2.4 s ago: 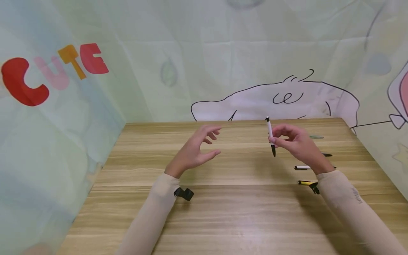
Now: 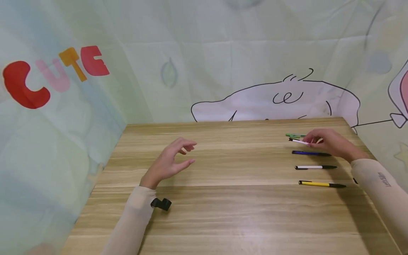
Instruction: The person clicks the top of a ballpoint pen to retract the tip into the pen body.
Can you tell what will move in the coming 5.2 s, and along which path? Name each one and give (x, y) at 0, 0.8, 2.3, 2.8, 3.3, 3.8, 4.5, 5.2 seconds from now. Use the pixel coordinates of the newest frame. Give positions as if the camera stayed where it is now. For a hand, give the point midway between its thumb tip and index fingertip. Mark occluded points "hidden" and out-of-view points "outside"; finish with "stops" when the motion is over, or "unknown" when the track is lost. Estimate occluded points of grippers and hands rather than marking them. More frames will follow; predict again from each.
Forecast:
blue pen with black grip: (311, 153) (311, 153) (308, 154) (308, 154) (309, 148) (310, 146) (310, 139) (302, 138)
left hand: (188, 153) (186, 153) (188, 152) (189, 152) (191, 151) (193, 150) (196, 148) (203, 146)
right hand: (296, 144) (298, 146) (298, 154) (299, 155) (301, 149) (300, 147) (298, 140) (291, 138)

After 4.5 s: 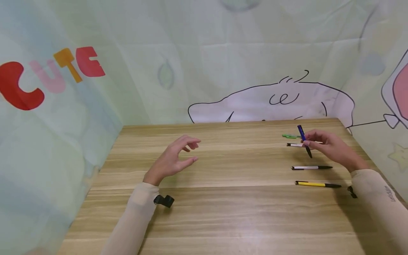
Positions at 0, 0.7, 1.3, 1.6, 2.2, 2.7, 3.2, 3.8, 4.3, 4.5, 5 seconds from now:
blue pen with black grip: (305, 141) (297, 140) (292, 139) (290, 139) (286, 139) (284, 139) (281, 139) (278, 137) stops
left hand: (193, 150) (200, 147) (214, 139) (222, 136) (239, 135) (252, 134) (261, 132) (269, 132) stops
right hand: (294, 141) (287, 139) (282, 140) (280, 139) (276, 139) (275, 139) (272, 138) (268, 136) (267, 135) stops

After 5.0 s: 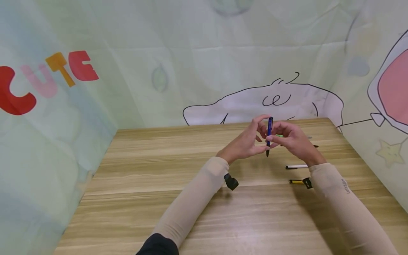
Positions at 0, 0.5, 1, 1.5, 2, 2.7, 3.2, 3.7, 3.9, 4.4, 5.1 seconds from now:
blue pen with black grip: (269, 137) (270, 137) (269, 137) (271, 137) (276, 139) (287, 143) (292, 143) (295, 145) (295, 145) (296, 150) (297, 154)
left hand: (260, 132) (262, 132) (251, 129) (228, 136) (208, 140) (196, 148) (189, 150) (185, 151) stops
right hand: (259, 134) (260, 134) (258, 137) (260, 139) (266, 140) (275, 143) (281, 144) (284, 146) (285, 146) (288, 151) (289, 156)

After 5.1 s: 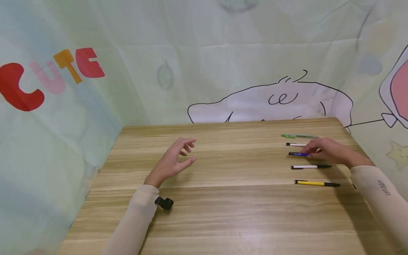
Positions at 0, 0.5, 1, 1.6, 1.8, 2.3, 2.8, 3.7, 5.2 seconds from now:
white pen with black grip: (311, 166) (311, 166) (311, 166) (311, 166) (311, 166) (311, 166) (310, 167) (307, 165) (306, 148)
right hand: (295, 156) (295, 156) (295, 154) (293, 157) (293, 161) (295, 166) (296, 168) (297, 165) (295, 147)

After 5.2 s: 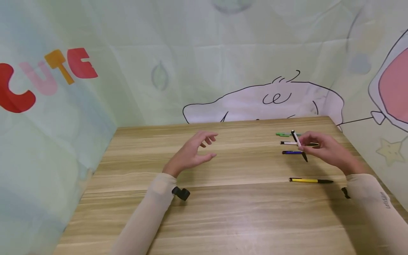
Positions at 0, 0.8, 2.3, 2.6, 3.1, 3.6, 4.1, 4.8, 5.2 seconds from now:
white pen with black grip: (300, 146) (297, 143) (290, 142) stops
left hand: (210, 145) (231, 141) (270, 137) (277, 135) (282, 136) stops
right hand: (289, 146) (286, 143) (280, 142) stops

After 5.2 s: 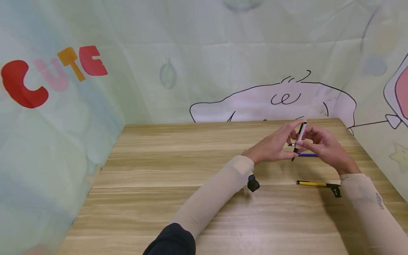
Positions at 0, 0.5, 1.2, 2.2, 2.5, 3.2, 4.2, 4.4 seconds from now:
white pen with black grip: (298, 142) (297, 143) (298, 144) (300, 149) (301, 151) (304, 160) (312, 168) (312, 169)
left hand: (292, 138) (288, 137) (269, 135) (236, 139) (215, 138) (193, 144) (183, 147) (182, 148)
right hand: (289, 141) (287, 142) (287, 144) (290, 150) (291, 153) (294, 161) (301, 169) (301, 169)

